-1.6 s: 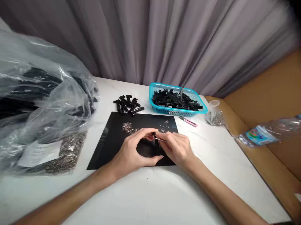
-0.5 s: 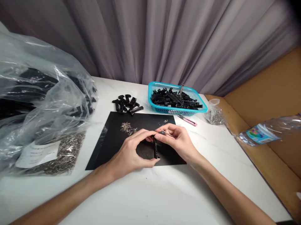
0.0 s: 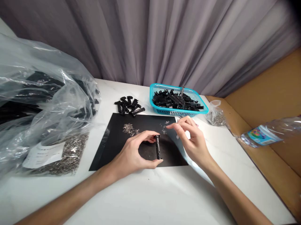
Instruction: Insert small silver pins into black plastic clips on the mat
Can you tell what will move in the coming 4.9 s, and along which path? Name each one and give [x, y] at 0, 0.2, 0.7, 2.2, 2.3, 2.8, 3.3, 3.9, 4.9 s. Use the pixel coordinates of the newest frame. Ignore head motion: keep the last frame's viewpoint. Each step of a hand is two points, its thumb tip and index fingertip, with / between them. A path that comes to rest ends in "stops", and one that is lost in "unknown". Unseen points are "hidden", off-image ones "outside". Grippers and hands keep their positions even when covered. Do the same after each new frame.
black plastic clip: [139, 111] [139, 111] [139, 111] hidden hidden [134, 112] [136, 117] [153, 139] [142, 141]
thin metal hand tool: [181, 127] [171, 135] [164, 136] hidden hidden hidden [162, 142] [173, 148] [173, 146]
left hand: [159, 160]/[159, 136] [160, 160]/[160, 136] [159, 160]/[159, 136] [159, 93]/[155, 80] [155, 91]/[151, 80] [135, 113]/[134, 112] [137, 119]/[133, 119] [157, 147]/[155, 127] [155, 144]/[143, 130]
right hand: [175, 126]/[168, 129] [170, 131]/[173, 137] [168, 133]/[166, 134] [153, 134]/[153, 123] [154, 134]/[154, 123] [156, 134]/[154, 132] [160, 135]/[157, 136] [158, 140]/[156, 134] [161, 140]/[158, 134]

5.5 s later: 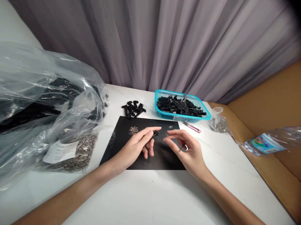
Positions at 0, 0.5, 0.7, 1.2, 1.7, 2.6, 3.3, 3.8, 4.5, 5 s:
black plastic clip: [154, 135] [156, 142] [158, 144] [160, 146] [161, 147] [163, 150] stops
thin metal hand tool: [181, 149] [179, 149] [180, 149] [180, 148] [179, 149] [175, 153] [176, 153] [176, 153] [171, 159] [177, 157]
left hand: [155, 132]/[160, 129] [162, 157]/[162, 130] [164, 157]/[163, 133] [162, 159]/[164, 137] [165, 161]/[164, 137] [166, 163]/[166, 141] [167, 161]/[166, 140] [167, 160]/[166, 139] [167, 158]/[167, 138] [165, 159]/[169, 138]
right hand: [168, 140]/[169, 134] [170, 140]/[166, 140] [171, 139]/[166, 139] [171, 138]/[167, 139] [170, 139]/[167, 141] [168, 141]/[166, 142] [169, 141]/[166, 141] [169, 141]/[167, 142] [170, 143]/[164, 140] [170, 143]/[166, 141]

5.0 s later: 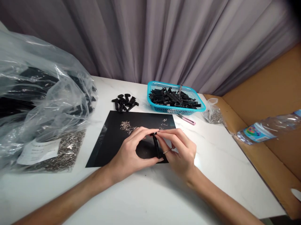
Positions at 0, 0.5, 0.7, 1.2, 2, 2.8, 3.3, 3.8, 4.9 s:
black plastic clip: [156, 146] [153, 145] [151, 142] [150, 143] [148, 146] [141, 129] [128, 113] [136, 122] [146, 135]
thin metal hand tool: [168, 151] [166, 156] [176, 147] [167, 138] [158, 137] [166, 132] [148, 144] [157, 137] [158, 158]
left hand: [157, 154]/[160, 133] [156, 156]/[156, 133] [155, 155]/[155, 131] [150, 155]/[153, 133] [151, 160]/[155, 136] [147, 140]/[147, 121] [138, 118]/[133, 108] [144, 132]/[139, 114] [146, 144]/[151, 122]
right hand: [162, 138]/[157, 136] [157, 140]/[150, 139] [161, 138]/[154, 129] [167, 127]/[163, 140] [159, 137]/[153, 137] [165, 131]/[161, 133] [149, 143]/[139, 136] [153, 136]/[152, 138] [155, 145]/[146, 137]

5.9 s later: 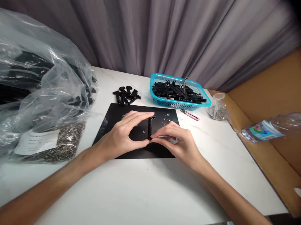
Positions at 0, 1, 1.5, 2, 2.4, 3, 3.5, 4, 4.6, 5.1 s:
black plastic clip: [150, 128] [152, 132] [152, 132] [153, 133] [151, 134] [148, 129] [147, 130] [146, 128] [186, 89] [169, 93]
thin metal hand tool: [165, 136] [163, 142] [165, 140] [165, 136] [170, 138] [169, 133] [164, 138] [180, 122] hidden hidden
left hand: [149, 136]/[157, 116] [151, 140]/[159, 119] [152, 141]/[158, 119] [150, 138]/[161, 119] [150, 140]/[159, 120] [149, 141]/[151, 115] [148, 141]/[149, 117] [149, 141]/[149, 117] [131, 114]/[130, 100] [114, 109]/[122, 103]
right hand: [154, 140]/[152, 140] [156, 143]/[154, 145] [158, 142]/[155, 146] [154, 145]/[158, 142] [153, 145]/[155, 145] [165, 134]/[160, 138] [161, 139]/[154, 140] [179, 122]/[170, 134] [187, 94]/[184, 93] [171, 92]/[167, 94]

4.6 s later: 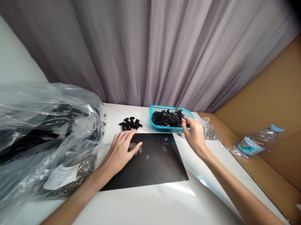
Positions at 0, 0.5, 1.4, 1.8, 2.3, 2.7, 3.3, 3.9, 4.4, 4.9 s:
black plastic clip: [181, 117] [168, 122] hidden hidden hidden hidden hidden hidden hidden hidden
black plastic clip: [138, 127] [138, 127] [139, 132] [140, 136] [142, 140] [144, 142] [151, 152] [152, 153] stops
thin metal hand tool: hidden hidden hidden hidden hidden [157, 160] [167, 155] [164, 158] [166, 160] [167, 162]
left hand: [140, 142]/[139, 130] [125, 139]/[131, 133] [127, 138]/[128, 134] [143, 140]/[144, 134] [145, 143]/[147, 135] [147, 146]/[148, 134] [157, 165]/[155, 141] [153, 161]/[157, 144] [151, 162]/[157, 143] [153, 164]/[159, 146]
right hand: [182, 122]/[180, 120] [170, 122]/[167, 123] [146, 131]/[144, 130] [145, 141]/[143, 136] [148, 164]/[143, 156] [154, 156]/[151, 156] [157, 155]/[156, 155] [156, 161]/[155, 161] [154, 164]/[153, 165] [156, 166]/[155, 170]

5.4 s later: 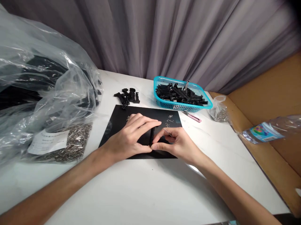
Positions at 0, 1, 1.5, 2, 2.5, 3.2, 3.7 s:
black plastic clip: [152, 136] [147, 128] [148, 130] [147, 128] [149, 128] [149, 129] [156, 135]
thin metal hand tool: [169, 136] [165, 135] [167, 139] [186, 123] [183, 123] [179, 122] [175, 131]
left hand: [154, 140]/[161, 125] [151, 138]/[155, 117] [151, 138]/[154, 115] [154, 138]/[153, 118] [155, 138]/[153, 117] [155, 139]/[155, 119] [162, 148]/[157, 125]
right hand: [150, 146]/[154, 146] [162, 133]/[153, 139] [165, 138]/[152, 142] [179, 120]/[172, 126] [175, 125]/[168, 116] [171, 119]/[170, 122] [168, 128]/[162, 127]

